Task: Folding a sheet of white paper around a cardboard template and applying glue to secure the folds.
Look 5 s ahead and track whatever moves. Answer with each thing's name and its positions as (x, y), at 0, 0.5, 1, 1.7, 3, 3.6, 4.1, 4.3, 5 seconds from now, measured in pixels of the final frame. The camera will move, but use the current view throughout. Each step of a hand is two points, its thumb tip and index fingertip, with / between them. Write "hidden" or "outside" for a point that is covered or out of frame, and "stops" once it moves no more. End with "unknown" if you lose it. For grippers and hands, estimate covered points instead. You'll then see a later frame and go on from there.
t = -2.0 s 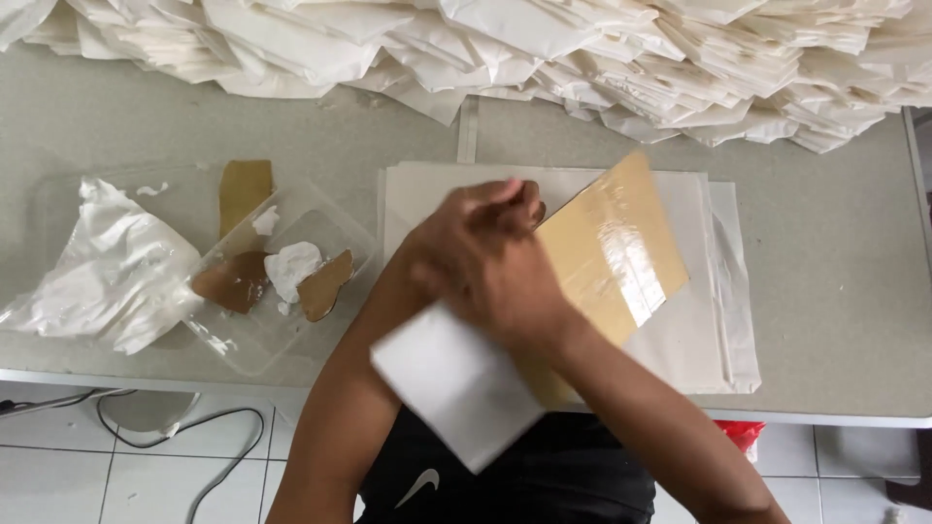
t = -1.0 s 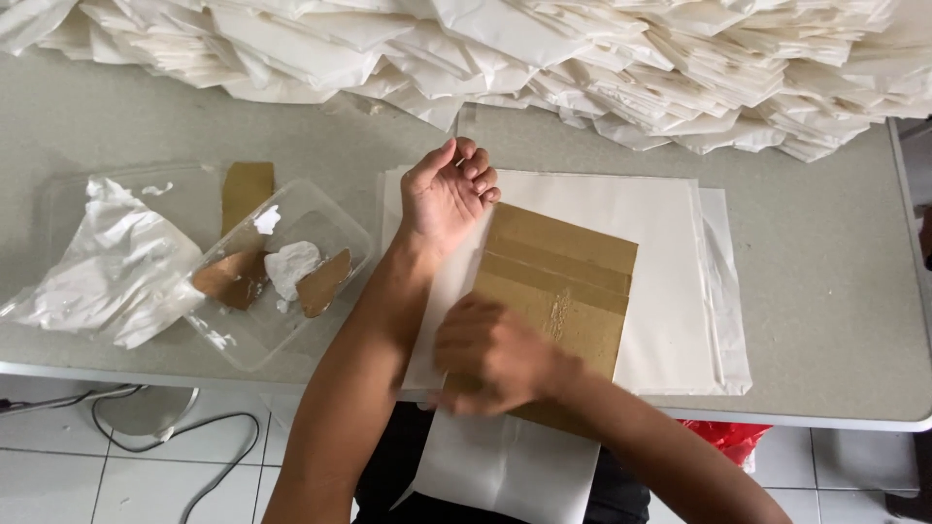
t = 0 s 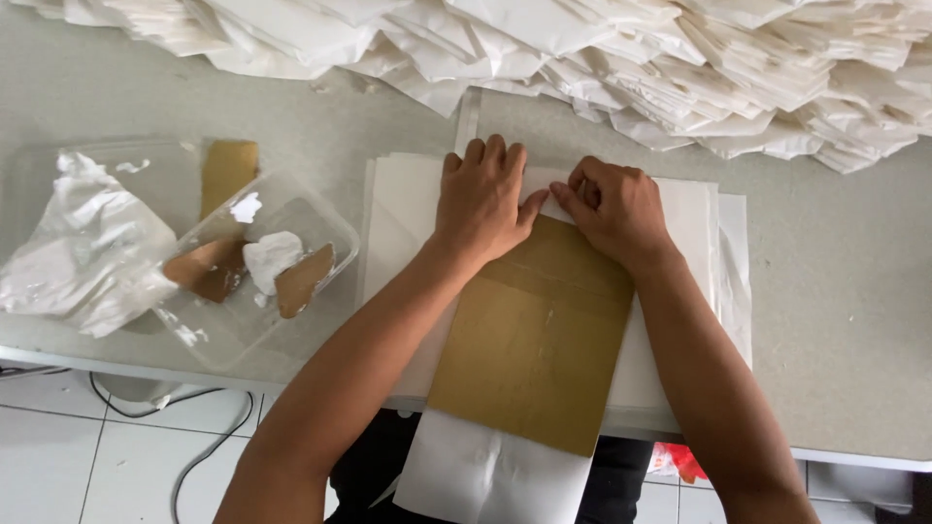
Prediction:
brown cardboard template with folded white paper: (524, 371) (522, 374) (515, 370) (537, 295) (541, 289) (540, 283) (543, 281) (544, 283) (533, 253)
left hand: (540, 198)/(514, 178) (528, 196)/(510, 181) (536, 200)/(517, 189) (479, 136)/(471, 151) (490, 136)/(485, 119) (478, 138)/(478, 115) (511, 167)/(517, 131) (510, 175)/(518, 128) (484, 114)/(476, 97)
right hand: (558, 191)/(579, 196) (560, 206)/(586, 197) (561, 199)/(588, 196) (624, 175)/(624, 160) (625, 171)/(624, 169) (634, 175)/(654, 141) (636, 177)/(652, 132) (630, 179)/(655, 128) (663, 169)/(620, 167)

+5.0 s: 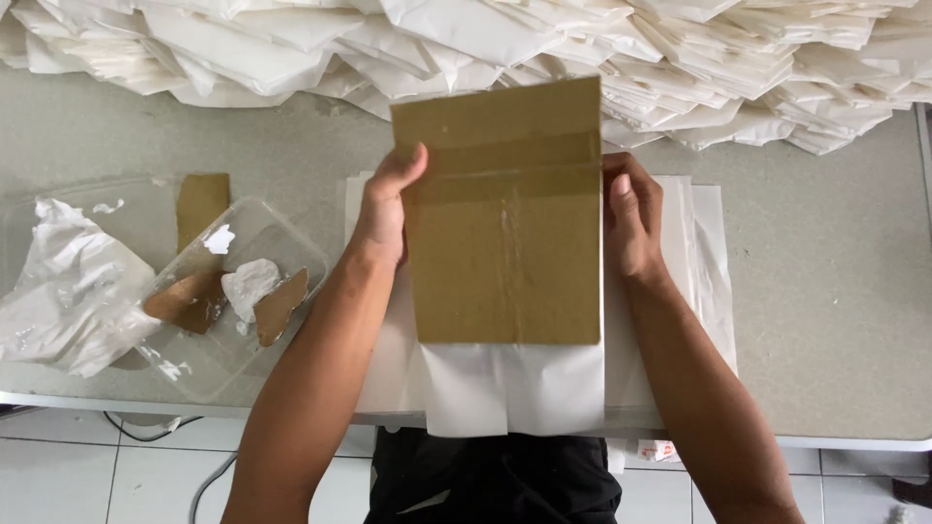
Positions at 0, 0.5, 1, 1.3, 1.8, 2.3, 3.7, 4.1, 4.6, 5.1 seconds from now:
brown cardboard template with folded white paper: (505, 262) (485, 242) (534, 243) (529, 288) (511, 315) stops
left hand: (443, 129)/(439, 110) (362, 127)/(420, 124) (441, 152)/(466, 137) (462, 187)/(471, 175) (442, 142)/(428, 154) (477, 178)/(467, 171) (486, 185)/(490, 158) (492, 199)/(489, 192) (488, 200)/(494, 190) (487, 200)/(488, 167)
right hand: (624, 171)/(585, 170) (573, 145)/(569, 153) (383, 287)/(411, 276) (396, 351)/(413, 332) (411, 373)/(405, 349) (530, 170)/(537, 166) (546, 184)/(534, 172) (528, 200)/(546, 204) (526, 194)/(518, 187) (528, 181)/(526, 153)

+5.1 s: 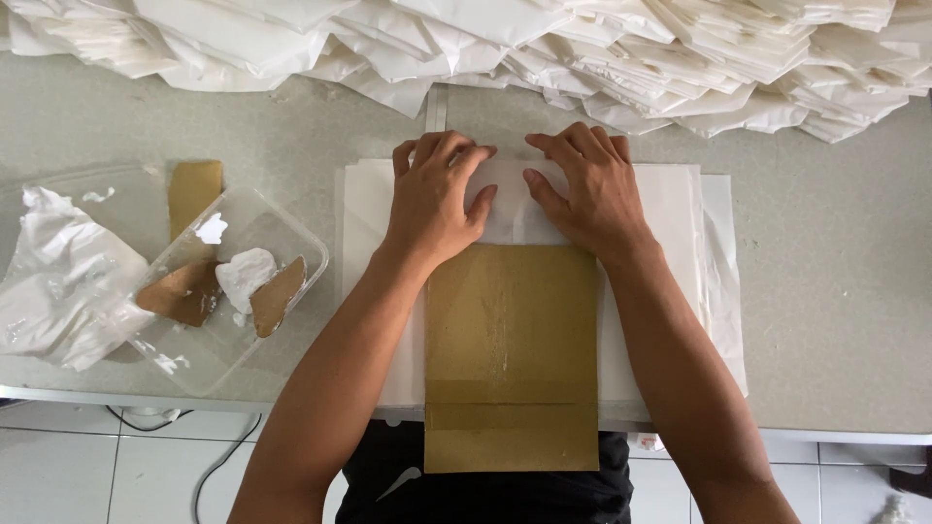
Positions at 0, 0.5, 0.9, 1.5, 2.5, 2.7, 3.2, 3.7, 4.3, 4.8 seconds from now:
small rounded cardboard glue spreader: (277, 297) (277, 297) (277, 297) (277, 297) (262, 282) (256, 270) (497, 128) (568, 184) (548, 200) (558, 189)
left hand: (489, 191)/(491, 157) (487, 184)/(494, 166) (490, 188)/(497, 174) (502, 214)/(510, 188) (497, 208)/(513, 190) (498, 209)/(513, 191) (502, 209)/(502, 199) (500, 207)/(512, 199) (498, 203)/(506, 191) (496, 207)/(501, 199)
right hand: (531, 172)/(530, 142) (531, 173)/(528, 164) (533, 173)/(535, 165) (438, 209)/(457, 207) (267, 274)/(257, 274) (254, 278)/(240, 275) (521, 148)/(529, 134) (563, 164)/(540, 160) (541, 188)/(531, 190) (552, 171)/(540, 181)

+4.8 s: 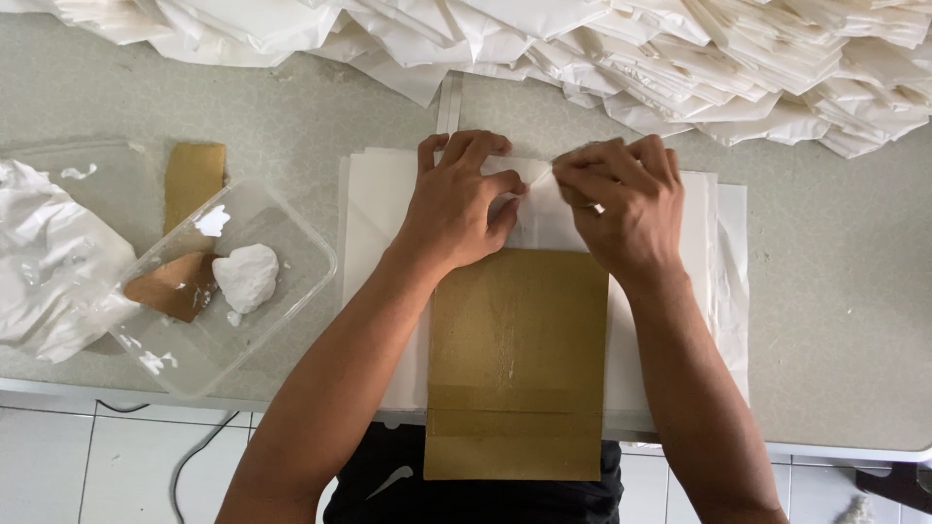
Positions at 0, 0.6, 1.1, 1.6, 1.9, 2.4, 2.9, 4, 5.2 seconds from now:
small rounded cardboard glue spreader: (574, 189) (598, 161) (598, 158) (393, 228) (257, 281) (274, 310) stops
left hand: (509, 205)/(515, 197) (513, 210)/(524, 202) (509, 214)/(531, 172) (518, 203)/(529, 181) (510, 210)/(522, 195) (505, 201)/(524, 175) (510, 207)/(527, 144) (501, 175)/(502, 153) (512, 181)/(539, 155)
right hand: (571, 171)/(558, 182) (602, 152)/(588, 152) (606, 158)/(587, 142) (413, 243)/(394, 251) (270, 285)/(253, 297) (382, 237)/(378, 238) (583, 142)/(581, 156) (568, 160)/(568, 151) (562, 165)/(560, 161)

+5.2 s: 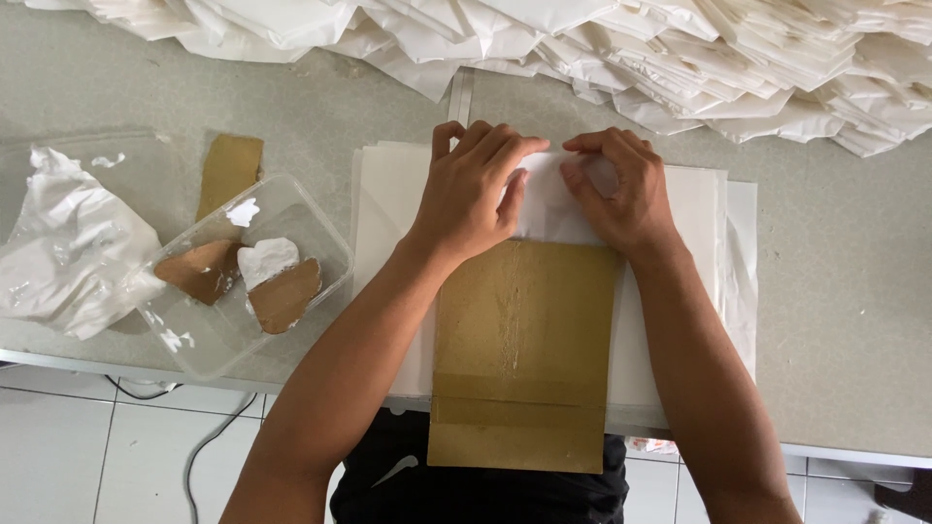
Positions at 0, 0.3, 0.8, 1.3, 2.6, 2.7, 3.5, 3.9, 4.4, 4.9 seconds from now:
left hand: (517, 175)/(544, 149) (522, 180)/(551, 159) (525, 177)/(550, 154) (528, 175)/(555, 163) (526, 175)/(551, 156) (525, 175)/(548, 155) (528, 173)/(545, 151) (525, 168)/(536, 138) (522, 161)/(528, 129) (504, 140)/(497, 102)
right hand: (567, 160)/(566, 156) (567, 171)/(568, 167) (567, 170)/(565, 171) (561, 170)/(561, 158) (543, 183)/(548, 152) (540, 183)/(547, 156) (535, 188)/(546, 159) (537, 182)/(549, 161) (550, 155)/(558, 150) (531, 170)/(544, 162)

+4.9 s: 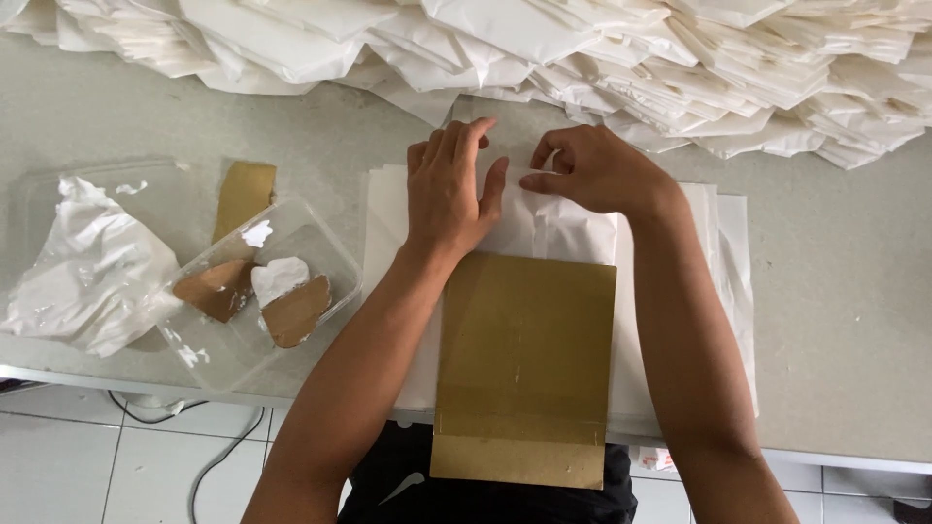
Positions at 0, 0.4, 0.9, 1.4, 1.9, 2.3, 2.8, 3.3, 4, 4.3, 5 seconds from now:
brown cardboard template with folded white paper: (527, 327) (528, 322) (526, 301) (525, 310) (525, 310) (532, 290) (527, 297) (526, 295) (527, 292) (529, 292) (530, 275)
left hand: (501, 158)/(493, 124) (507, 165)/(496, 130) (510, 171)/(499, 135) (512, 174)/(499, 138) (511, 171)/(501, 142) (543, 210)/(505, 242) (522, 216)/(512, 232) (524, 214)/(503, 213) (510, 212)/(497, 176) (505, 197)/(501, 181) (494, 183)/(484, 179)
right hand: (527, 186)/(540, 178) (529, 192)/(535, 174) (541, 160)/(551, 162) (534, 184)/(567, 181) (549, 224)/(553, 180) (562, 195)/(568, 143) (575, 222)/(567, 170) (584, 213)/(570, 159) (570, 217)/(562, 174) (553, 216)/(564, 165) (554, 190)/(598, 121)

